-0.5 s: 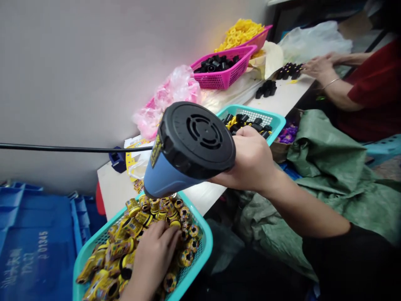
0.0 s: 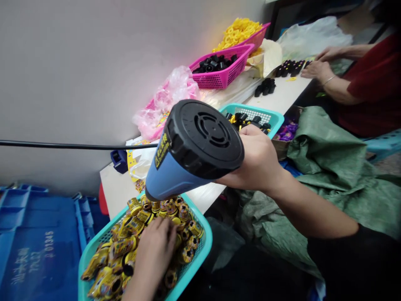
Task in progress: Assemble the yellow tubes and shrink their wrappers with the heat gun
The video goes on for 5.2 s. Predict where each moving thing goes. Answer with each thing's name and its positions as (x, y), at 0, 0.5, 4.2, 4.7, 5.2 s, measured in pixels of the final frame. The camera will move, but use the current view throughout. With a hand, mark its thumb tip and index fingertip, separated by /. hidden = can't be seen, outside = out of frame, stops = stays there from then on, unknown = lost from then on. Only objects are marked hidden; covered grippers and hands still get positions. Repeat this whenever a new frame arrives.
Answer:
blue heat gun: (191, 152) (184, 162) (194, 228) (194, 231) (200, 227)
large teal plastic basket: (147, 253) (147, 253) (147, 269) stops
pile of yellow wrapped tubes: (143, 245) (147, 257) (138, 260) stops
left hand: (175, 224)/(173, 232) (95, 216)/(100, 213) outside stops
right hand: (200, 178)/(218, 158) (195, 181)/(208, 159) (195, 254)/(219, 225) (196, 240)/(225, 234) (200, 239)/(230, 230)

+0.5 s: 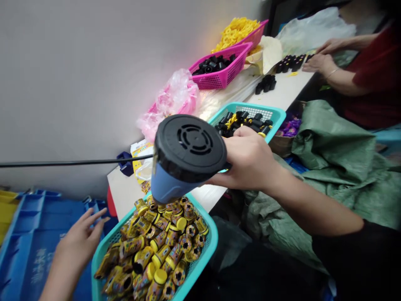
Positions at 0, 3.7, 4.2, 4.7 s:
blue heat gun: (185, 159) (197, 221) (197, 223) (202, 220)
large teal plastic basket: (155, 251) (155, 266) stops
pile of yellow wrapped tubes: (154, 248) (146, 257) stops
left hand: (103, 215)/(107, 213) outside stops
right hand: (197, 177)/(208, 155) (198, 243)/(221, 217) (198, 230)/(226, 224) (203, 229)/(231, 221)

